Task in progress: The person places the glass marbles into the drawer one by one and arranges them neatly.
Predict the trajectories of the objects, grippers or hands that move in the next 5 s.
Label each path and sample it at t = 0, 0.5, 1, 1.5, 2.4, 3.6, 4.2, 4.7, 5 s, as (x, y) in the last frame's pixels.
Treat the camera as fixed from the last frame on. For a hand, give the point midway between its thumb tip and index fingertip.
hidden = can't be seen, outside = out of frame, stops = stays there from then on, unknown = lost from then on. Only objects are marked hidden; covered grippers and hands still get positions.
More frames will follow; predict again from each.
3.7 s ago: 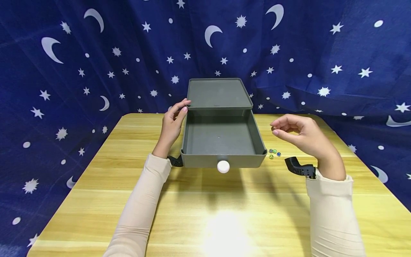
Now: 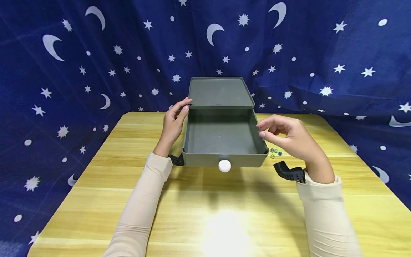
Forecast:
right hand: (266, 132) (280, 126) (285, 126) (289, 131) (290, 135) (288, 143) (289, 146) (289, 150) (288, 152)

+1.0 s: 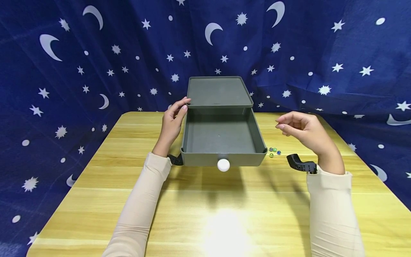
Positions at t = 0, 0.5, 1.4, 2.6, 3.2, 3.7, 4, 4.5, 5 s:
right hand: (283, 125) (288, 130) (289, 134) (287, 143) (287, 145) (288, 149) (286, 151) (284, 153) (286, 156)

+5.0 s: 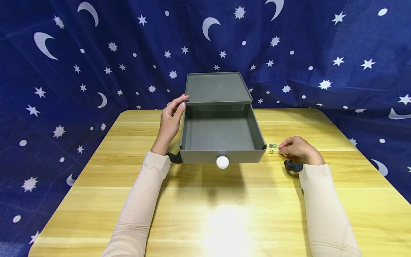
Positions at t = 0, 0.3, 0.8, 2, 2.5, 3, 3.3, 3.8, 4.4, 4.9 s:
blue glass marble: (279, 149) (283, 148) (283, 141) (279, 130) (277, 126) (276, 125) (273, 123) (267, 122) (259, 124) (253, 127)
right hand: (286, 152) (289, 150) (288, 143) (286, 132) (284, 128) (282, 127) (280, 126) (274, 125) (266, 126) (260, 128)

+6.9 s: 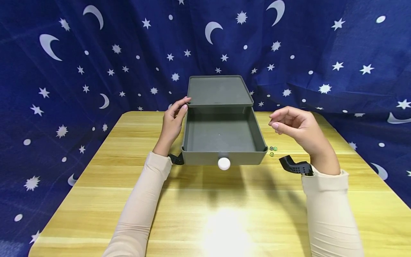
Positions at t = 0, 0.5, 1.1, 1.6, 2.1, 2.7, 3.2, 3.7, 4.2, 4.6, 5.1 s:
right hand: (278, 123) (284, 121) (285, 126) (285, 129) (283, 133) (281, 137) (280, 140) (282, 143) (282, 146) stops

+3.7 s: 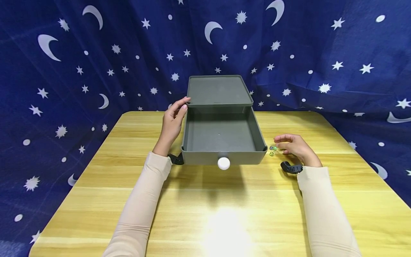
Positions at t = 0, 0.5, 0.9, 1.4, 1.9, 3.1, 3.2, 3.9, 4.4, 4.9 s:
green glass marble: (275, 148) (275, 148) (275, 148) (275, 148) (275, 148) (277, 147) (278, 146) (278, 141) (277, 138) (275, 134)
right hand: (282, 143) (282, 146) (281, 148) (280, 149) (281, 150) (283, 148) (284, 147) (284, 141) (282, 138) (281, 134)

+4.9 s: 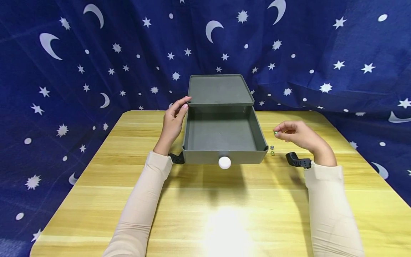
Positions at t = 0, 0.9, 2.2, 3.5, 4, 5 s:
green glass marble: (276, 133) (273, 127) (261, 124) (253, 129) hidden hidden
right hand: (282, 134) (280, 128) (268, 126) (259, 130) (259, 131) (273, 124)

